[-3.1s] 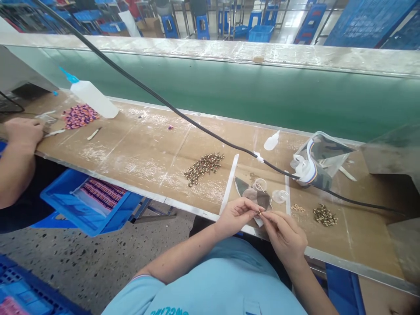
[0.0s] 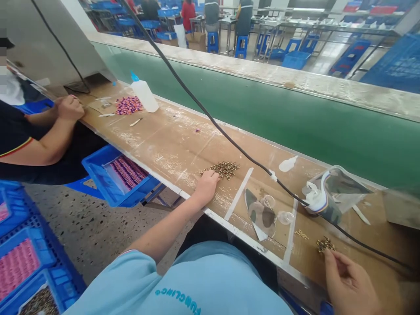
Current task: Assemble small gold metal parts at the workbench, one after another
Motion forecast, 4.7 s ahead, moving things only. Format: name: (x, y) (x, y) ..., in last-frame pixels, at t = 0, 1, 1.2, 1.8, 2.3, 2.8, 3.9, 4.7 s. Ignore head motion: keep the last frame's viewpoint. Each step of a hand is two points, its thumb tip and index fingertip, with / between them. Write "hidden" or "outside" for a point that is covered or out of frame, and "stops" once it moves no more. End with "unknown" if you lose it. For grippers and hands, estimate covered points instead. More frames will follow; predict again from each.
small gold metal part: hidden (259, 205) (260, 205) (261, 207) (260, 208) (260, 210) (258, 210) (260, 215)
thin applicator stick: hidden (272, 206) (270, 206) (275, 207) (269, 210) (266, 212) (283, 212) hidden
left hand: (217, 178)/(219, 182) (262, 205)/(255, 202) (265, 209)/(257, 203) (262, 207)/(258, 206) (262, 208)/(257, 207) (262, 210)/(258, 209) (259, 210)/(255, 210) (262, 213)/(256, 211)

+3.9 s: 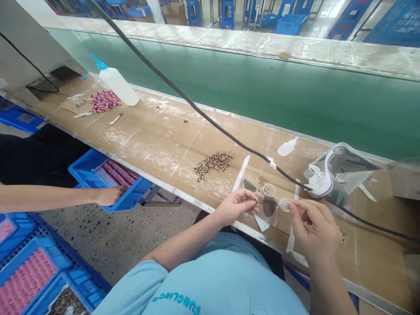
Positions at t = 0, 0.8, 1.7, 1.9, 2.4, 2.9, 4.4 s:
small gold metal part: (258, 202) (260, 207) (266, 213) (267, 213) (266, 211) (268, 214) (268, 214)
left hand: (258, 203)/(255, 201) (262, 205)/(256, 203) (268, 212)/(262, 210) (268, 212)/(262, 210) (269, 212)/(263, 210) stops
right hand: (291, 204)/(290, 203) (323, 227)/(320, 230) (318, 228)/(310, 227) (316, 227)/(313, 232) (307, 224)/(305, 229) (274, 217)/(271, 217) (275, 219)/(270, 217)

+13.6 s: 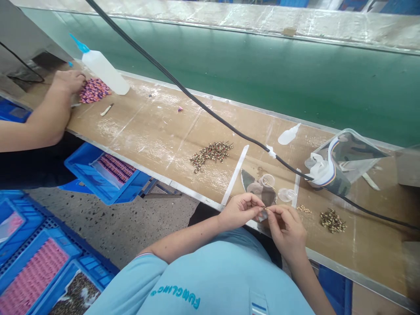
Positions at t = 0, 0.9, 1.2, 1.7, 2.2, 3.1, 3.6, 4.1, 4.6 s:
small gold metal part: (265, 208) (264, 208) (263, 208) (264, 209) (264, 209) (266, 209) (270, 213) (325, 231) (338, 233)
right hand: (270, 211)/(266, 212) (270, 210)/(268, 211) (269, 211)/(266, 212) (270, 211)/(267, 211) (270, 211)/(267, 212) (271, 214)/(267, 209) (276, 218)/(270, 214) (330, 236)/(327, 230) (344, 235)/(336, 234)

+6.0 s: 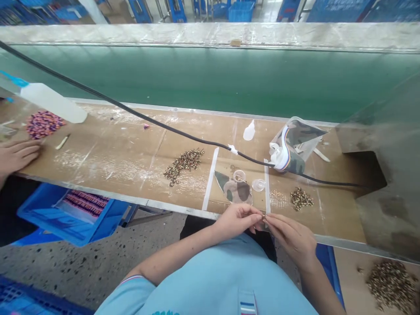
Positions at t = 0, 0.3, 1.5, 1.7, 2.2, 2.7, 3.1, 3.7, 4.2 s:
small gold metal part: (263, 214) (262, 215) (262, 221) (262, 220) (292, 211) (314, 206) (311, 204) (311, 196) (311, 197)
left hand: (267, 216)/(264, 220) (266, 215)/(261, 221) (258, 218)/(261, 228) (258, 219)/(262, 226) (256, 212)/(257, 217) stops
right hand: (271, 222)/(266, 220) (269, 225)/(261, 222) (266, 226)/(262, 224) (267, 226)/(261, 224) (295, 215)/(291, 214) (318, 208)/(314, 205) (315, 206)/(310, 204) (314, 196)/(309, 197) (314, 197)/(309, 199)

